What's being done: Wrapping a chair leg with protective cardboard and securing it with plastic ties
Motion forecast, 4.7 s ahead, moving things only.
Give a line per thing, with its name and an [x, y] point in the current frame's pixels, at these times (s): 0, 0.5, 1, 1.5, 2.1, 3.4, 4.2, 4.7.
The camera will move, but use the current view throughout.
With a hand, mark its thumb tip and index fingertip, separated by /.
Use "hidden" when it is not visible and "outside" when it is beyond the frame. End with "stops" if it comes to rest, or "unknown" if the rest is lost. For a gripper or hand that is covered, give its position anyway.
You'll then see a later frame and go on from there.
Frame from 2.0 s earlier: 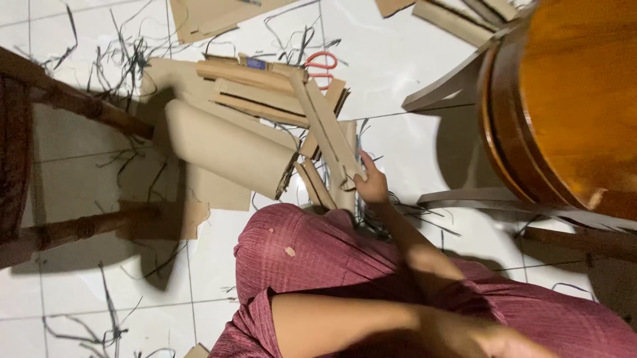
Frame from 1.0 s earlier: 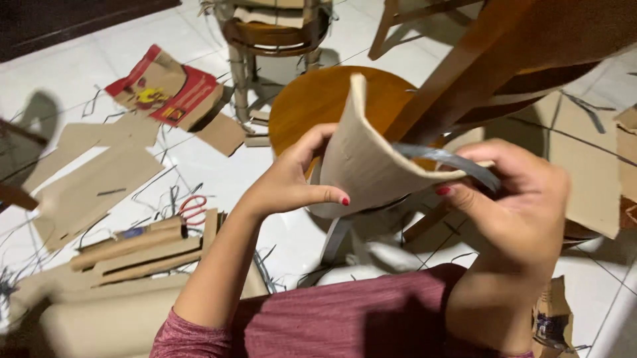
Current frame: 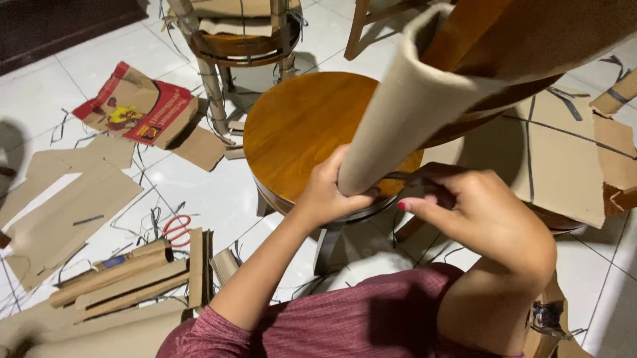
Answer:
curled cardboard sheet: [403, 114] [310, 121] [288, 220] [320, 228] [330, 220] [325, 220] [330, 214] [322, 215]
dark plastic tie: [403, 179] [313, 206] [337, 255] hidden hidden [341, 246] hidden hidden
left hand: [369, 200]/[364, 147] [269, 193]/[253, 140] [309, 242]/[283, 207] [318, 230]/[303, 212] [334, 233]/[318, 213] [321, 203]/[317, 190] [325, 225]/[331, 219] [321, 233]/[329, 228]
right hand: [410, 210]/[426, 213] [319, 241]/[322, 195] [295, 236]/[313, 240] [331, 234]/[351, 229] [352, 236]/[361, 236] [344, 220]/[340, 208] [346, 218]/[352, 210] [323, 215]/[348, 219]

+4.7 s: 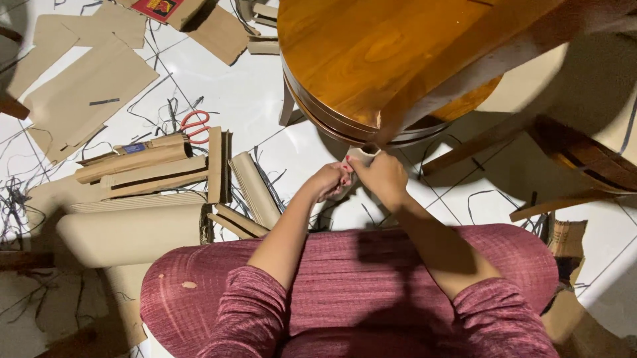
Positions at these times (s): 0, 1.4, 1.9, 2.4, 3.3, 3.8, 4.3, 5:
dark plastic tie: hidden [370, 184] [344, 171] [357, 165] [354, 171] [356, 168] [357, 164] [357, 172]
left hand: [345, 179]/[354, 175] [357, 166]/[356, 166] [357, 167]/[359, 164] [351, 157]/[354, 161] [351, 171]/[353, 177] [363, 169]/[362, 165] [358, 164]/[358, 162] [354, 176]/[357, 183]
right hand: [353, 161]/[378, 168] [349, 199]/[347, 204] [342, 195]/[349, 204] [365, 164]/[368, 167] [357, 182]/[353, 184] [345, 196]/[343, 202] [362, 170]/[362, 167] [365, 169]/[369, 167]

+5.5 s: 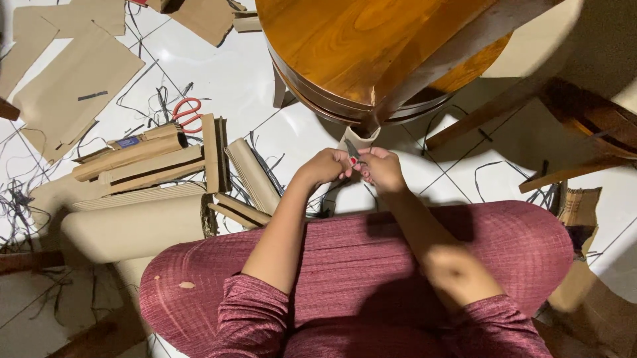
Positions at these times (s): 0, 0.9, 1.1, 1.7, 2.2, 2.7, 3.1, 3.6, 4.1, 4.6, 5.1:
dark plastic tie: [353, 155] [331, 165] [333, 166] [339, 154] [351, 146] [355, 148] [366, 157] [349, 161] [356, 152] [361, 144] [350, 147]
left hand: [347, 165]/[352, 173] [324, 133]/[329, 145] [321, 127]/[327, 136] [331, 134]/[336, 140] [351, 146]/[348, 150] [353, 150]/[352, 145] [353, 150]/[352, 145] [353, 152]/[352, 144] [354, 155]/[351, 145] [352, 150]/[350, 142] [350, 150]/[350, 143]
right hand: [363, 155]/[359, 156] [328, 177]/[341, 186] [345, 169]/[357, 176] [354, 151]/[364, 159] [358, 150]/[368, 158] [362, 153]/[373, 160] [334, 182]/[346, 184] [357, 155]/[357, 163] [363, 149]/[366, 145] [362, 153]/[359, 146] [353, 151]/[355, 145]

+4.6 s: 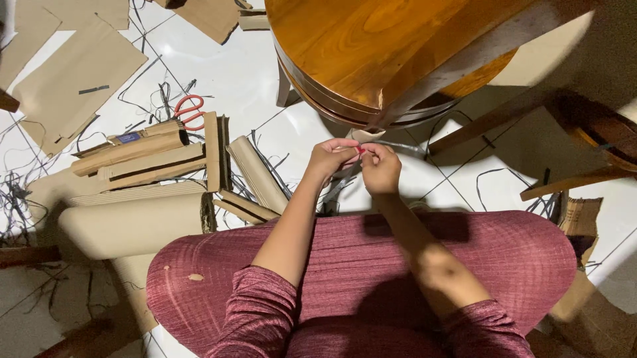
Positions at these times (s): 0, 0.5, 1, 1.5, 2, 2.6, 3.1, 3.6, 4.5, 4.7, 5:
dark plastic tie: [368, 147] [357, 150] [357, 149] [349, 152] [356, 148] stops
dark plastic tie: hidden hidden hidden hidden hidden [318, 205] [312, 165] [344, 158] [356, 170] [348, 177] [354, 180]
left hand: [356, 153]/[354, 144] [354, 152]/[353, 145] [349, 144]/[350, 137] [339, 143]/[337, 139] [323, 193]/[307, 178] [301, 180]/[288, 174] [304, 157]/[300, 150] [314, 149]/[309, 147] [312, 156]/[311, 149] [320, 166]/[321, 163] [341, 175]/[340, 173]
right hand: [366, 156]/[363, 149] [356, 153]/[359, 148] [365, 162]/[366, 153] [365, 175]/[365, 173] [327, 209]/[329, 206] [324, 202]/[328, 200] [323, 180]/[325, 168] [381, 170]/[380, 174] [361, 162]/[362, 161] [356, 174]/[355, 170] [352, 182]/[351, 177]

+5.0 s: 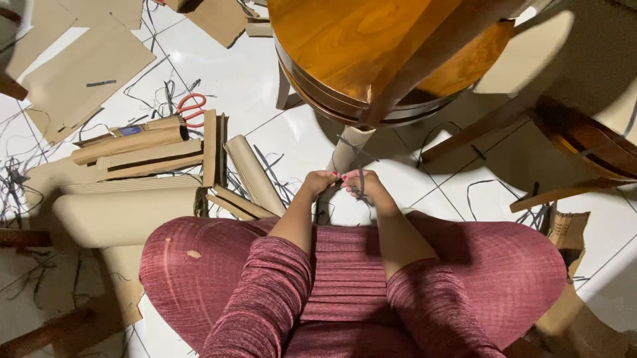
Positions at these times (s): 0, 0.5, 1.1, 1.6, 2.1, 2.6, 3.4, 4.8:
left hand: [336, 175]/[335, 173] [338, 177]/[335, 173] [338, 186]/[339, 179] [343, 175]/[335, 177] [342, 179]/[337, 179] [343, 170]/[339, 173] [313, 156]/[318, 158] [332, 160]/[330, 165]

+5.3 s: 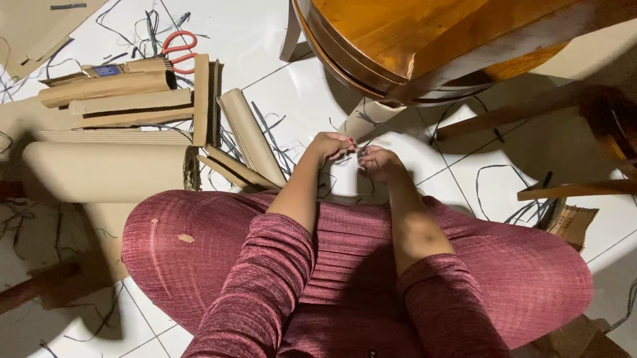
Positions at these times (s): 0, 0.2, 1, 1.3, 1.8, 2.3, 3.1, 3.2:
right hand: [364, 158]/[365, 153] [359, 159]/[362, 153] [354, 144]/[359, 142] [350, 147]/[356, 146] [356, 148]/[358, 143] [357, 144]/[360, 144] [358, 142]/[366, 136] [358, 142]/[365, 136]

